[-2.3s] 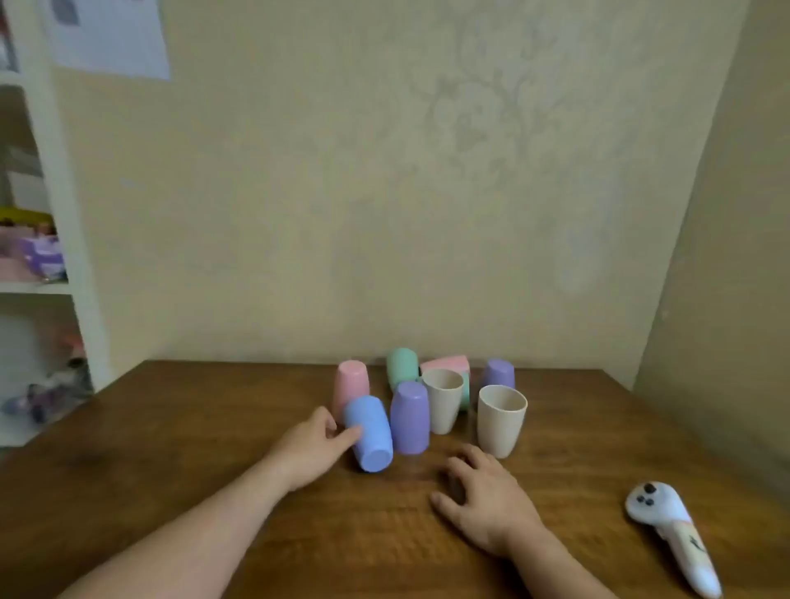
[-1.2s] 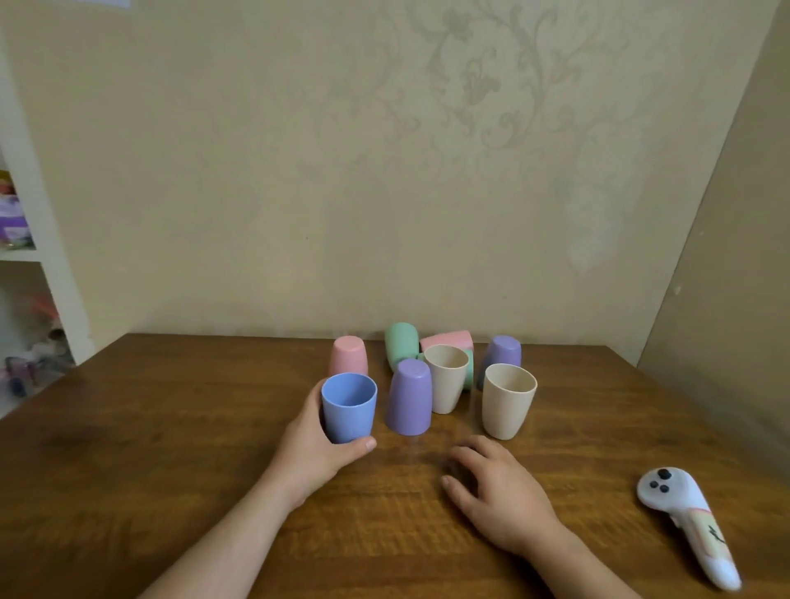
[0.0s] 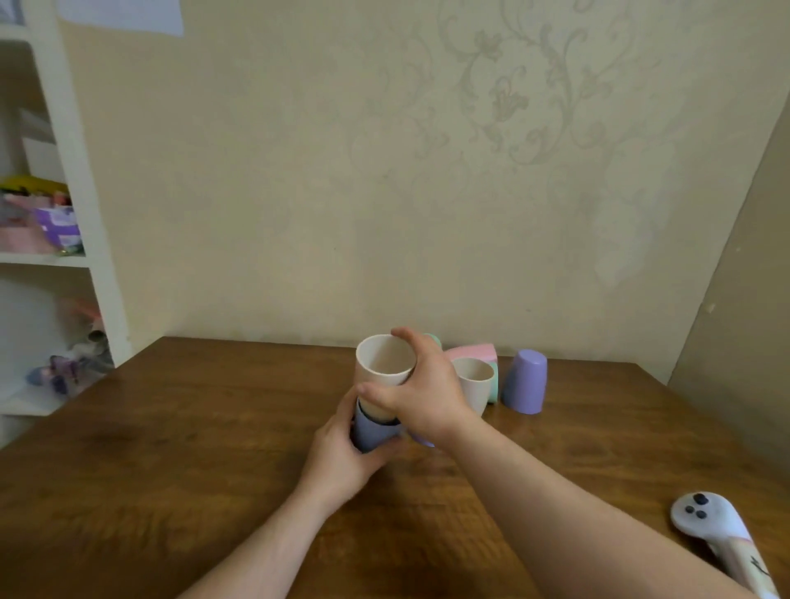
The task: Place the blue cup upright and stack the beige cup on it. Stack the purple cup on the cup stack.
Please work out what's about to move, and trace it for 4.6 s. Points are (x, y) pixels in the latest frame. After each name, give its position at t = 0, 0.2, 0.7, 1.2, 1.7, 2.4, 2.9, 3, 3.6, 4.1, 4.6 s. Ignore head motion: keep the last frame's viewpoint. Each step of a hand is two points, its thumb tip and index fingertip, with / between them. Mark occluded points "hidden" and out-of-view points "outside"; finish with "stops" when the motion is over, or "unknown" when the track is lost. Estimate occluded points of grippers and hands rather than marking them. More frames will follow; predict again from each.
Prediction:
blue plastic cup: (374, 432) (370, 431) (378, 434) (394, 421) (396, 423) (400, 453) (407, 456) (409, 457) (399, 450) (427, 472) (460, 458)
beige plastic cup: (383, 373) (382, 385) (384, 395) (395, 386) (397, 388) (390, 398) (402, 401) (402, 400) (393, 420) (430, 434) (462, 427)
purple plastic cup: (526, 382) (526, 382) (526, 382) (521, 379) (532, 408) (495, 443) (513, 406) (501, 362) (417, 380) (439, 392) (472, 385)
pink plastic cup: (378, 367) (378, 367) (378, 367) (378, 367) (378, 367) (378, 367) (378, 367) (378, 367) (378, 367) (378, 367) (381, 388)
left hand: (403, 443)/(371, 388) (399, 440)/(370, 383) (403, 441)/(363, 383) (418, 427)/(377, 380) (427, 423)/(381, 379) (414, 408)/(385, 378) (426, 417)/(389, 376) (429, 416)/(390, 376) (430, 466)/(400, 397) (370, 472)/(408, 441) (374, 385)/(382, 365)
right hand: (357, 385)/(393, 329) (356, 403)/(392, 347) (382, 446)/(421, 358) (525, 394)/(527, 345) (525, 414)/(526, 376) (471, 445)/(492, 418) (481, 405)/(531, 374) (474, 356)/(525, 325) (382, 397)/(411, 355) (406, 456)/(430, 413) (432, 458)/(460, 431)

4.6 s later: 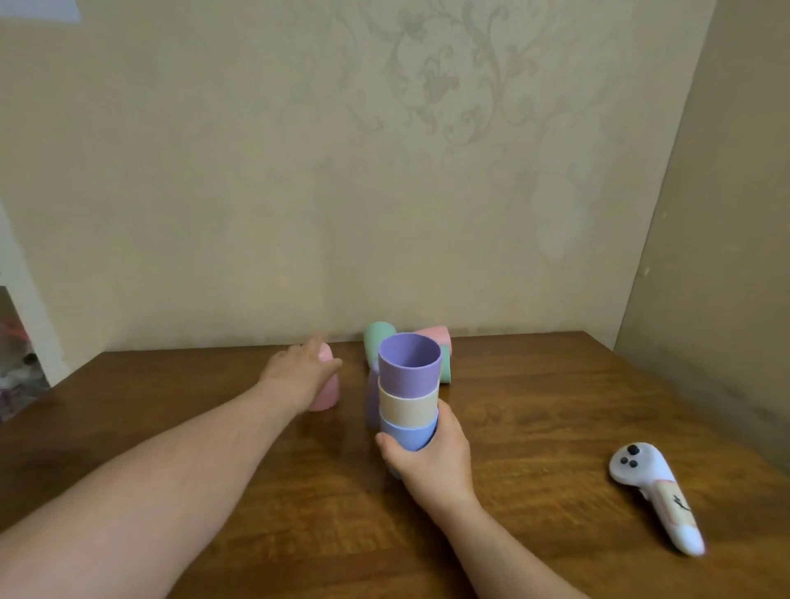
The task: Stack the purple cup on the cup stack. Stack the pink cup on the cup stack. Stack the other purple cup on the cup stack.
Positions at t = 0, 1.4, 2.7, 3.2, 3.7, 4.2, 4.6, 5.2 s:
blue plastic cup: (409, 440) (439, 432) (345, 458) (327, 437) (323, 439) (325, 439) (325, 438) (330, 427)
beige plastic cup: (409, 410) (440, 401) (339, 411) (320, 396) (335, 403) (342, 402) (340, 402) (328, 396)
purple plastic cup: (409, 367) (444, 361) (334, 383) (312, 368) (309, 370) (318, 367) stops
pink plastic cup: (325, 380) (354, 298) (328, 340) (306, 328) (303, 331) (313, 329) (312, 327) (312, 340)
purple plastic cup: (374, 395) (374, 395) (374, 395) (375, 408) (404, 425) (397, 424) (366, 250) (309, 294)
left hand: (324, 378)/(333, 358) (386, 313)/(336, 283) (364, 433)/(328, 383) (352, 417)/(321, 374) (353, 373)/(281, 317) (354, 373)/(305, 318) (359, 371)/(309, 315) (358, 437)/(317, 384)
right hand: (380, 443)/(407, 413) (413, 441)/(441, 404) (407, 462)/(394, 405) (389, 428)/(367, 377) (397, 442)/(429, 398) (387, 450)/(413, 413) (357, 255)/(394, 215) (297, 323)/(339, 260)

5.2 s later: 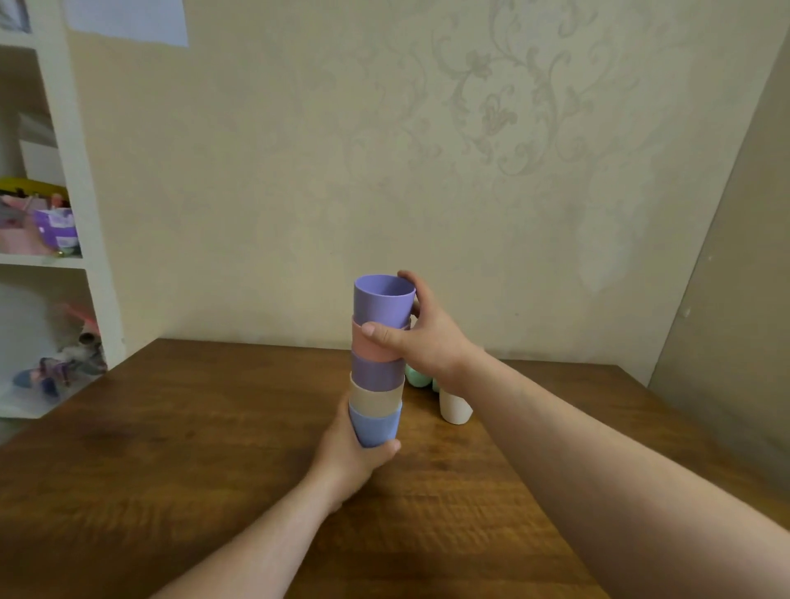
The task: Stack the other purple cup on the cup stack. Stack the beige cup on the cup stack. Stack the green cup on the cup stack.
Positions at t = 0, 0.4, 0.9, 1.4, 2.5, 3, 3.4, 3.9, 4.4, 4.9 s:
blue plastic cup: (375, 430) (391, 411) (397, 407) (403, 408) (402, 409) (402, 411) (402, 412) (425, 426) stops
beige plastic cup: (375, 400) (391, 382) (398, 380) (406, 377) (413, 377) (410, 378) (412, 380) (438, 392) stops
purple plastic cup: (377, 374) (394, 357) (398, 355) (412, 355) (419, 356) (418, 358) (420, 359) (445, 372) stops
pink plastic cup: (374, 346) (397, 329) (400, 327) (405, 325) (402, 324) (403, 325) (405, 325) (430, 337) stops
purple plastic cup: (384, 303) (400, 293) (405, 291) (409, 288) (402, 295) (407, 297) (408, 297) (433, 306) stops
beige plastic cup: (456, 405) (456, 405) (458, 380) (465, 394) (422, 245) (418, 254) (422, 255) (447, 262) stops
green plastic cup: (483, 384) (483, 384) (483, 384) (483, 384) (483, 384) (445, 415) (460, 425) (482, 421) (507, 354) (448, 212)
left hand: (403, 443)/(364, 388) (417, 431)/(380, 381) (425, 420)/(384, 381) (428, 334)/(383, 294) (432, 324)/(398, 289) (429, 331)/(397, 299) (432, 331)/(397, 298) (457, 342)/(424, 309) stops
right hand: (365, 329)/(402, 274) (459, 356)/(479, 322) (442, 381)/(476, 359) (438, 405)/(459, 390) (389, 268)/(410, 254) (437, 433)/(449, 402) (462, 439)/(480, 408) (467, 433)/(488, 386) (492, 334)/(513, 327) (429, 203)/(466, 181)

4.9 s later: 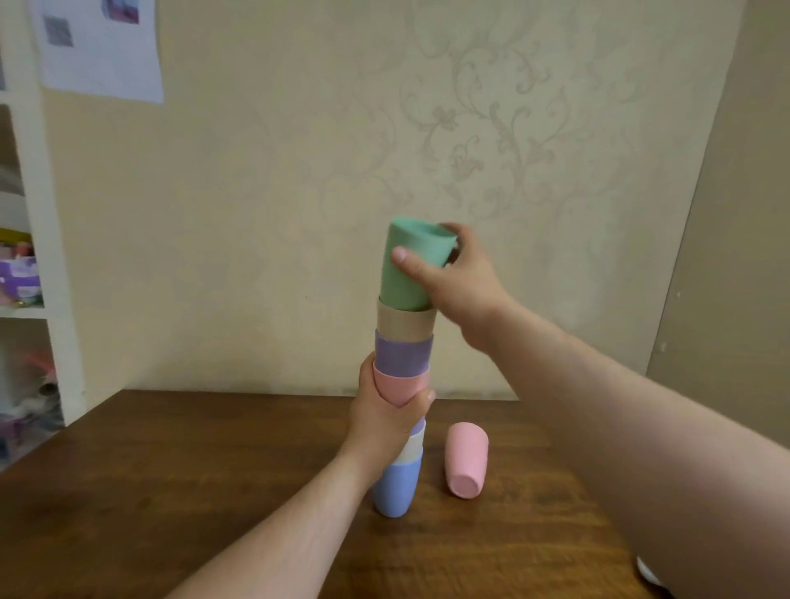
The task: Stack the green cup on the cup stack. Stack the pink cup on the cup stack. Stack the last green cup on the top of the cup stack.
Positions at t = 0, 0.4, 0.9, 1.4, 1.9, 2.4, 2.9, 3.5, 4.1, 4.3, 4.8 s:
blue plastic cup: (396, 488) (397, 487) (399, 484) (399, 484) (403, 483) (405, 484) (400, 482) (397, 482) (423, 481) (458, 469) (455, 459)
beige plastic cup: (411, 448) (411, 448) (410, 447) (406, 446) (404, 444) (406, 444) (402, 443) (400, 444) (432, 446) (465, 432) (460, 424)
purple plastic cup: (417, 427) (417, 427) (417, 425) (414, 425) (405, 418) (406, 419) (404, 417) (402, 419) (434, 418) (468, 408) (461, 399)
pink plastic cup: (400, 388) (401, 388) (400, 389) (399, 388) (407, 390) (407, 390) (409, 389) (411, 390) (437, 389) (470, 380) (462, 373)
purple plastic cup: (402, 357) (403, 357) (403, 358) (400, 358) (415, 359) (414, 360) (419, 358) (403, 351) (438, 359) (473, 350) (464, 343)
beige plastic cup: (405, 324) (406, 324) (405, 325) (402, 325) (403, 320) (424, 327) (403, 316) (402, 325) (440, 325) (476, 318) (466, 312)
green plastic cup: (413, 262) (413, 283) (419, 279) (426, 278) (468, 272) (479, 266) (438, 265) (410, 269) (449, 287) (487, 285) (482, 283)
pink plastic cup: (467, 458) (467, 458) (466, 442) (490, 460) (489, 463) (489, 463) (484, 173) (419, 237) (450, 249) (487, 249) (477, 245)
left hand: (426, 392)/(391, 355) (430, 394)/(393, 355) (425, 397)/(396, 360) (427, 396)/(398, 360) (427, 322)/(382, 279) (445, 286)/(404, 261) (434, 312)/(406, 287) (437, 341)/(404, 300) (437, 512)/(423, 447) (414, 463)/(424, 451) (411, 431)/(415, 399)
right hand: (390, 256)/(429, 232) (456, 327)/(470, 314) (460, 436)/(480, 415) (461, 483)/(504, 433) (462, 486)/(505, 433) (461, 487)/(503, 436) (447, 170)/(488, 151) (388, 262)/(421, 232) (412, 465)/(430, 433) (443, 448)/(461, 425) (438, 436)/(458, 411)

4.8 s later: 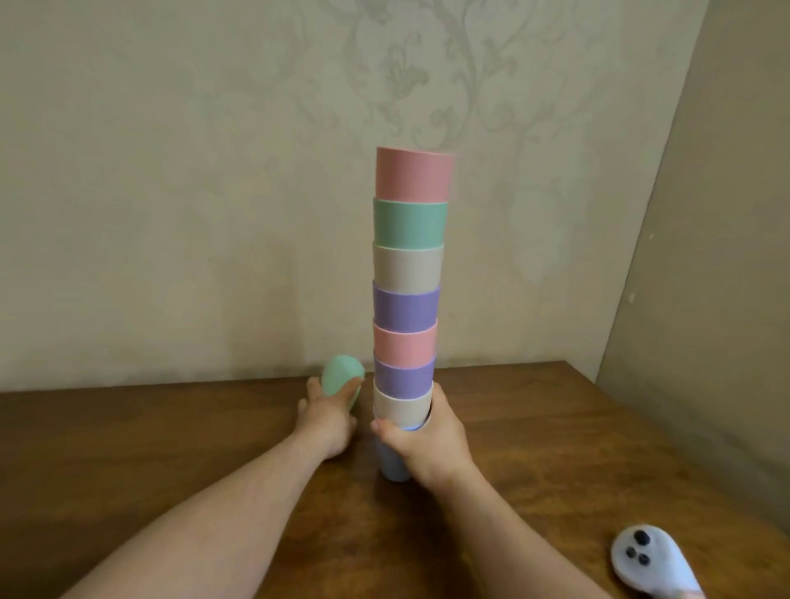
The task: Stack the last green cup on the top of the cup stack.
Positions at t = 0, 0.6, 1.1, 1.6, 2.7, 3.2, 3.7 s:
blue plastic cup: (396, 455) (358, 486) (321, 544) (314, 528) (311, 495) (307, 436) (315, 416)
beige plastic cup: (402, 410) (367, 433) (330, 476) (322, 466) (314, 449) (308, 404) (316, 382)
purple plastic cup: (404, 379) (368, 398) (332, 437) (323, 427) (315, 414) (309, 374) (316, 354)
pink plastic cup: (405, 347) (368, 362) (332, 394) (322, 388) (315, 375) (308, 341) (315, 322)
purple plastic cup: (406, 309) (368, 322) (331, 347) (322, 344) (319, 336) (308, 304) (315, 288)
beige plastic cup: (407, 269) (370, 279) (330, 298) (322, 299) (310, 284) (306, 263) (313, 250)
green plastic cup: (410, 224) (371, 230) (331, 243) (322, 249) (310, 241) (304, 219) (313, 209)
pink plastic cup: (413, 175) (374, 177) (330, 181) (321, 189) (309, 189) (302, 172) (311, 165)
green plastic cup: (342, 379) (245, 487) (204, 505) (108, 68) (304, 127) (296, 118) (305, 116)
left hand: (351, 416)/(357, 377) (248, 531)/(263, 432) (237, 554)/(198, 457) (172, 75)/(83, 45) (325, 295)/(248, 220) (324, 455)/(300, 415) (324, 431)/(304, 389)
right hand: (375, 429)/(400, 394) (332, 461)/(368, 416) (283, 513)/(329, 455) (274, 513)/(321, 433) (277, 522)/(322, 428) (286, 459)/(320, 413) (304, 447)/(329, 395)

